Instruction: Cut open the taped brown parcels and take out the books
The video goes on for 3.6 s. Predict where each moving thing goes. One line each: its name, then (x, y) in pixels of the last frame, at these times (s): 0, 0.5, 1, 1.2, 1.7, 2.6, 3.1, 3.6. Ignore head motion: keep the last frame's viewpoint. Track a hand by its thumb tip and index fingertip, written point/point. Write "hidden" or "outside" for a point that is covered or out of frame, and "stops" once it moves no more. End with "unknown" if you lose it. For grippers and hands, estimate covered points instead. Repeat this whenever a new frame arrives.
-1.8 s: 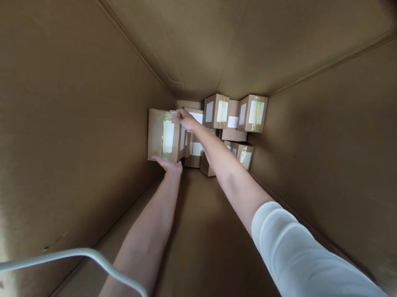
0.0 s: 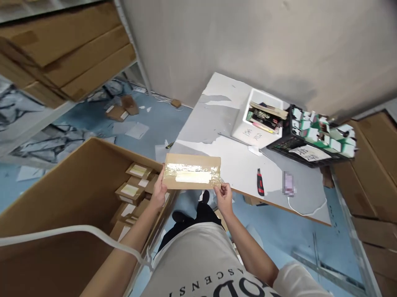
taped brown cardboard parcel: (193, 172) (242, 161) (243, 159) (242, 158) (238, 158) (237, 162) (235, 164) (241, 160)
left hand: (163, 185)/(166, 166) (226, 159)/(222, 153) (226, 152)/(222, 149) (225, 154)/(221, 149) (223, 164)/(221, 158) (226, 154)/(221, 157) unknown
right hand: (216, 187)/(219, 187) (253, 179)/(254, 180) (254, 174)/(256, 176) (253, 175)/(256, 174) unknown

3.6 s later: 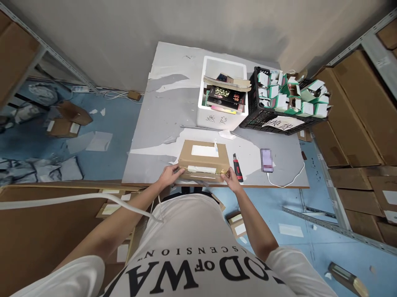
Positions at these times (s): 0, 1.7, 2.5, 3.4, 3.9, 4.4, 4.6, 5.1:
red and black utility knife: (238, 168) (238, 168) (238, 168) (238, 168) (236, 163) (227, 146) (200, 152) (197, 157)
left hand: (184, 170)/(183, 171) (184, 162)/(181, 169) (181, 172)/(181, 167) (183, 156)/(179, 165) (181, 154)/(178, 164) (191, 176)/(193, 165) (195, 173)/(199, 164) (194, 172)/(198, 166)
right hand: (221, 174)/(222, 169) (224, 164)/(223, 166) (222, 175)/(222, 166) (222, 161)/(224, 167) (232, 163)/(234, 163) (229, 155)/(227, 144) (206, 156)/(196, 149) (204, 159)/(191, 157)

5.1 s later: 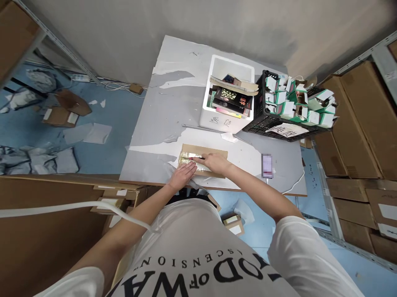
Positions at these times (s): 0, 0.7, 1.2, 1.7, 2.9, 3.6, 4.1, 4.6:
red and black utility knife: (198, 159) (244, 169) (236, 174) (234, 173) (249, 194) (234, 150) (224, 143) (226, 187)
left hand: (194, 175)/(199, 169) (197, 176)/(199, 167) (200, 177)/(199, 152) (200, 177)/(199, 152) (200, 168)/(194, 145) (186, 166)/(183, 161) (193, 178)/(188, 176) (195, 135)/(194, 129)
right hand: (206, 162)/(192, 159) (248, 177)/(246, 166) (238, 180)/(239, 170) (238, 180)/(236, 168) (248, 198)/(249, 188) (233, 148)/(235, 149) (225, 141)/(226, 141) (227, 186)/(226, 182)

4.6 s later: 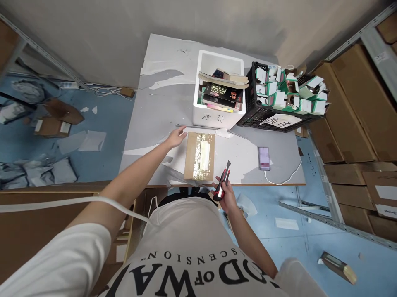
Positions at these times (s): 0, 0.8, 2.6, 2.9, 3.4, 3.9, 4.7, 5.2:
taped brown cardboard parcel: (200, 156) (196, 153) hidden (194, 156) (195, 158) (194, 158) (192, 157) (191, 161)
red and black utility knife: (222, 182) (228, 146) (229, 174) (239, 169) (232, 166) (230, 168) (227, 173) (227, 173)
left hand: (187, 134)/(186, 127) (176, 158)/(173, 156) unknown
right hand: (223, 182)/(222, 178) (227, 146)/(227, 143) (231, 179)/(225, 167) (239, 177)/(239, 164) (229, 171)/(232, 165) (207, 155)/(203, 146) (202, 167)/(199, 153) (206, 180)/(203, 175)

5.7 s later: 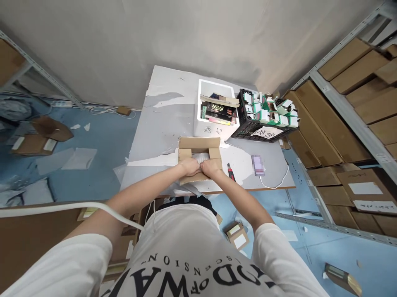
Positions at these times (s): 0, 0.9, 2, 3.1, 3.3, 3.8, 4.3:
taped brown cardboard parcel: (200, 160) (199, 161) (200, 156) (206, 149) stops
cream book with blue and red cover art: hidden hidden (197, 160) (211, 143) (210, 154) (215, 162) (222, 163)
white foam wrapping sheet: (200, 158) (194, 160) (200, 159) (219, 156) (221, 171) (210, 175) (158, 162)
left hand: (201, 172)/(195, 172) (192, 180)/(180, 156) (191, 172)/(181, 153) (199, 160)/(205, 158) (197, 163)/(199, 160) (202, 171)/(195, 164) (149, 165)/(130, 164)
right hand: (203, 168)/(202, 169) (202, 164)/(204, 151) (207, 156)/(206, 154) (232, 162)/(232, 159) (230, 177)/(232, 163) (236, 163)/(232, 158) (242, 152)/(236, 145)

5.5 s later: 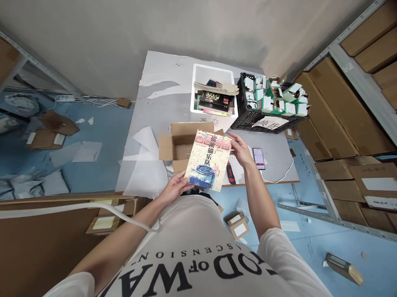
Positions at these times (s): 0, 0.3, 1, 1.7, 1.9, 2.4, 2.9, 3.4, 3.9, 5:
taped brown cardboard parcel: (189, 145) (189, 145) (189, 145) (189, 145) (189, 145) (189, 145) (189, 145) (189, 145) (189, 145) (199, 158)
cream book with blue and red cover art: (208, 160) (216, 167) (208, 159) (212, 168) (201, 166) (211, 160) (211, 160) (217, 81) (216, 82) (212, 82)
left hand: (190, 179)/(193, 171) (191, 180)/(197, 175) (190, 176)/(191, 172) (193, 178)/(196, 171) (199, 183)/(205, 182) (192, 176)/(196, 172) (193, 177)/(197, 172) (178, 154)/(181, 153) (169, 171)/(167, 170) (182, 183)/(179, 173)
right hand: (232, 141)/(228, 134) (228, 145)/(224, 131) (220, 139)/(216, 140) (223, 145)/(216, 137) (221, 138)/(217, 139) (220, 134)/(218, 138) (223, 135)/(219, 135) (241, 84)/(238, 83) (237, 84)/(235, 85) (216, 182)/(217, 174)

